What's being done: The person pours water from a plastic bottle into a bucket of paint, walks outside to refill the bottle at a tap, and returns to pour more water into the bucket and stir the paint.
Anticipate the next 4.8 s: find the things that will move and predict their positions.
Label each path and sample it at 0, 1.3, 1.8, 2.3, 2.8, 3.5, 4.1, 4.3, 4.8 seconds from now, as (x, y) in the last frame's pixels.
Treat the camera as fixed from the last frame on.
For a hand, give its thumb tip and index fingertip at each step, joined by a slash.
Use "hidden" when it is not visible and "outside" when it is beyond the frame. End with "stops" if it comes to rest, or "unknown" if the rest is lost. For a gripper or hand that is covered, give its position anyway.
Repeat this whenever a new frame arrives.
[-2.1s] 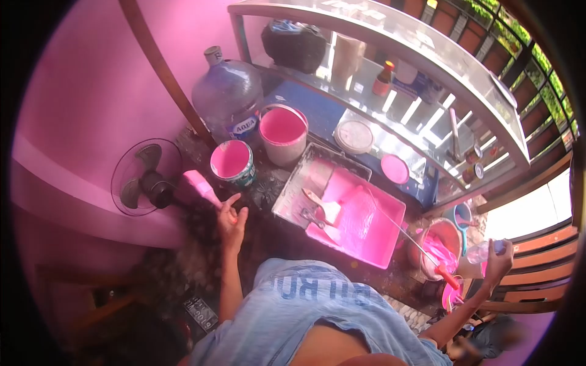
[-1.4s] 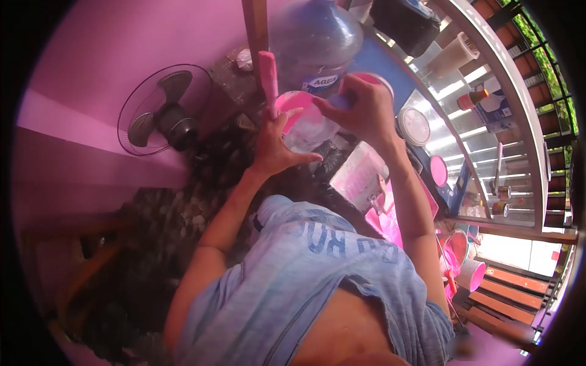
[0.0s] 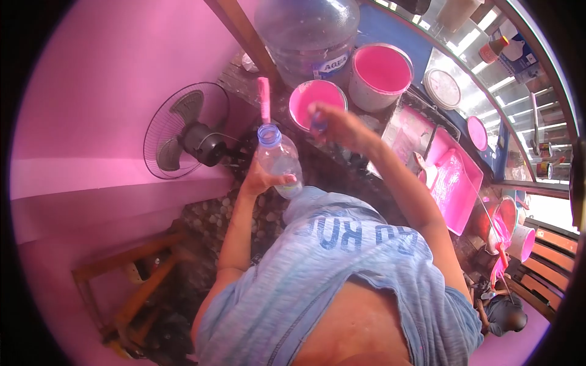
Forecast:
small clear plastic bottle: (279, 162) (276, 132) (274, 130) (273, 130) (272, 130) (270, 128) (269, 124) (270, 121) (247, 98)
blue bottle cap: (317, 124) (407, 172) (401, 164) (399, 162) (395, 163) (395, 163) (396, 166) (395, 167) (384, 162)
pink-coated paintbrush: (265, 102) (402, 145) (393, 135) (392, 134) (388, 135) (387, 135) (388, 137) (388, 138) (372, 128)
left hand: (295, 182)/(288, 149) (291, 144)/(275, 130) (289, 142)/(271, 130) (288, 142)/(270, 130) (288, 142)/(269, 131) (286, 142)/(264, 129) (288, 140)/(267, 119) (286, 136)/(266, 117) (259, 99)/(249, 90)
right hand: (319, 107)/(310, 114) (396, 162)/(392, 161) (387, 155)/(385, 157) (386, 153)/(384, 156) (382, 152)/(381, 156) (382, 154)/(380, 158) (382, 157)/(381, 160) (382, 158)/(380, 161) (372, 153)/(368, 155)

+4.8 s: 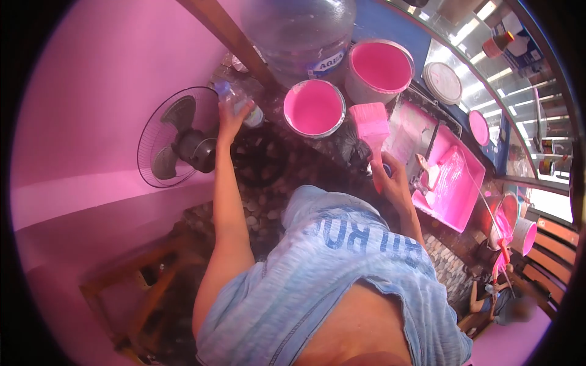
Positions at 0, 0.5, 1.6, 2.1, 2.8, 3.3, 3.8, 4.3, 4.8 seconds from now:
small clear plastic bottle: (239, 103) (243, 87) (250, 90) (262, 96) stops
pink-coated paintbrush: (373, 135) (338, 108) (316, 114) (312, 104) (306, 104) (318, 119) (313, 123) (315, 103) (318, 120)
left hand: (251, 105)/(240, 95) (259, 90)/(239, 85) (263, 91)/(243, 92) (275, 93)/(254, 100) unknown
right hand: (373, 162)/(369, 162) (354, 126)/(354, 122) (315, 121)/(319, 115) (312, 105)/(317, 103) (306, 104)/(305, 103) (321, 114)/(325, 110) (316, 125)/(319, 123) (319, 106)/(321, 105) (322, 119)/(324, 115)

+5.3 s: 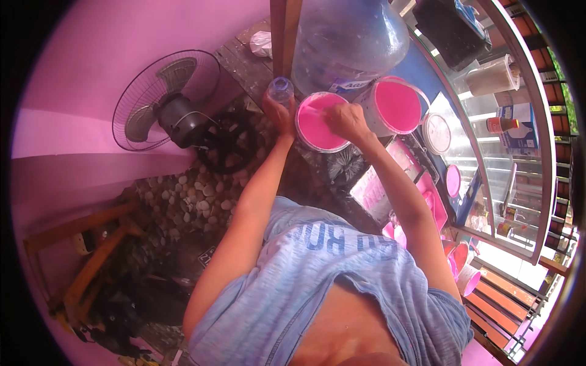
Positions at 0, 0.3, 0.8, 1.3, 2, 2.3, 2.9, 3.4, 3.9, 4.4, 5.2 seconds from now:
small clear plastic bottle: (280, 91) (280, 91) (281, 91) (281, 91) (283, 92) (283, 91) (283, 91) (283, 91) (283, 92) (284, 92) (259, 100)
pink-coated paintbrush: (319, 113) (336, 110) (327, 109) (320, 111) (335, 134) (332, 113) (329, 121) (335, 130) (323, 118) (314, 117) (329, 120)
left hand: (296, 95)/(269, 91) (296, 95)/(269, 91) (295, 95)/(269, 90) (294, 95)/(269, 89) (294, 97)/(271, 90) (294, 96)/(270, 89) (295, 95)/(270, 88) (295, 96)/(270, 90) (296, 96)/(271, 88) (296, 97)/(272, 88) (274, 102)/(248, 100)
right hand: (325, 116)/(329, 116) (341, 114)/(346, 116) (340, 114)/(342, 114) (333, 113)/(332, 114) (339, 132)/(339, 131) (344, 113)/(346, 112) (344, 118)/(338, 115) (341, 129)/(340, 129) (327, 121)/(326, 119) (317, 124)/(323, 122) (327, 125)/(335, 125)

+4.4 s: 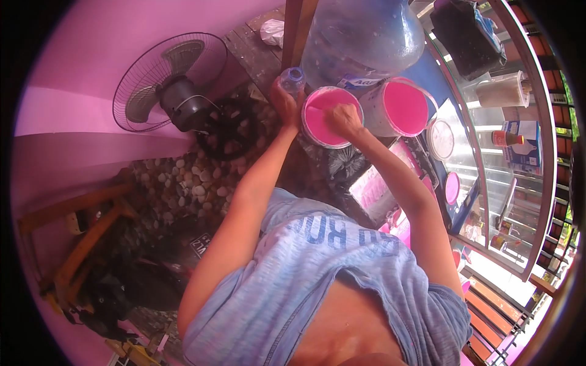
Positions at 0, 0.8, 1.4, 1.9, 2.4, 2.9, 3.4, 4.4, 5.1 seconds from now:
small clear plastic bottle: (291, 82) (265, 89) (242, 141) (267, 143) (298, 167) (372, 241) (402, 317) (412, 346) (455, 319)
pink-coated paintbrush: (320, 111) (335, 115) (342, 121) (353, 126) (359, 127) hidden hidden hidden hidden
left hand: (303, 89)/(279, 78) (280, 91)/(254, 87) (254, 143)/(231, 138) (278, 148)/(255, 137) (307, 177)/(296, 153) (368, 250)/(381, 231) (395, 321)/(409, 315) (406, 350)/(416, 345) (453, 322)/(457, 317)
right hand: (323, 118)/(328, 117) (332, 120)/(340, 120) (350, 122)/(354, 123) (355, 127)/(365, 132) (363, 175)/(364, 176) (409, 357)/(412, 352) outside outside (462, 355)/(463, 351)

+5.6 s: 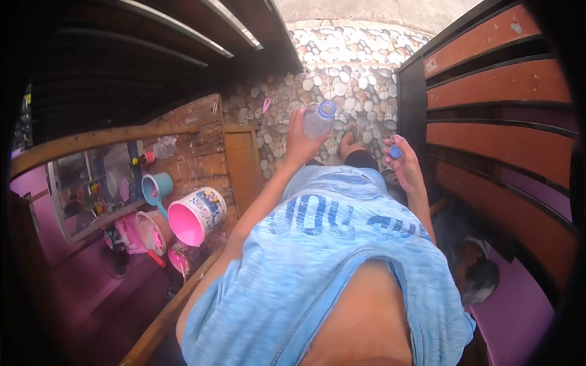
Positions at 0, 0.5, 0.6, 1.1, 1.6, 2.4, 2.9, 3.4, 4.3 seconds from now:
small clear plastic bottle: (317, 122) outside outside outside outside (505, 9) (527, 60) (520, 83) (517, 98)
blue bottle cap: (396, 151) outside outside hidden hidden (506, 7) hidden hidden hidden
left hand: (327, 130)/(309, 111) outside outside outside outside (503, 6)/(506, 10) (524, 53)/(528, 63) (519, 76)/(520, 86) (516, 93)/(517, 103)
right hand: (399, 139)/(392, 136) outside outside outside outside (500, 23)/(496, 23) (526, 52)/(525, 54) (543, 88)/(546, 93) (528, 93)/(530, 102)

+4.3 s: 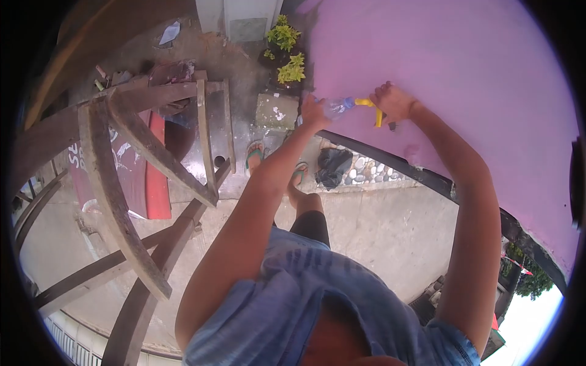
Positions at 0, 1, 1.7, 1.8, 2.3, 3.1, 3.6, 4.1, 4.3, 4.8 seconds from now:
yellow tap handle: (378, 117) (377, 124) (366, 111) stops
left hand: (330, 121)/(324, 100) (333, 121)/(328, 100) (335, 115)/(332, 95) (335, 115)/(333, 96) (332, 113)/(330, 94) (338, 112)/(338, 92) stops
right hand: (382, 123)/(382, 100) (372, 129)/(358, 100) (362, 106)/(361, 99) stops

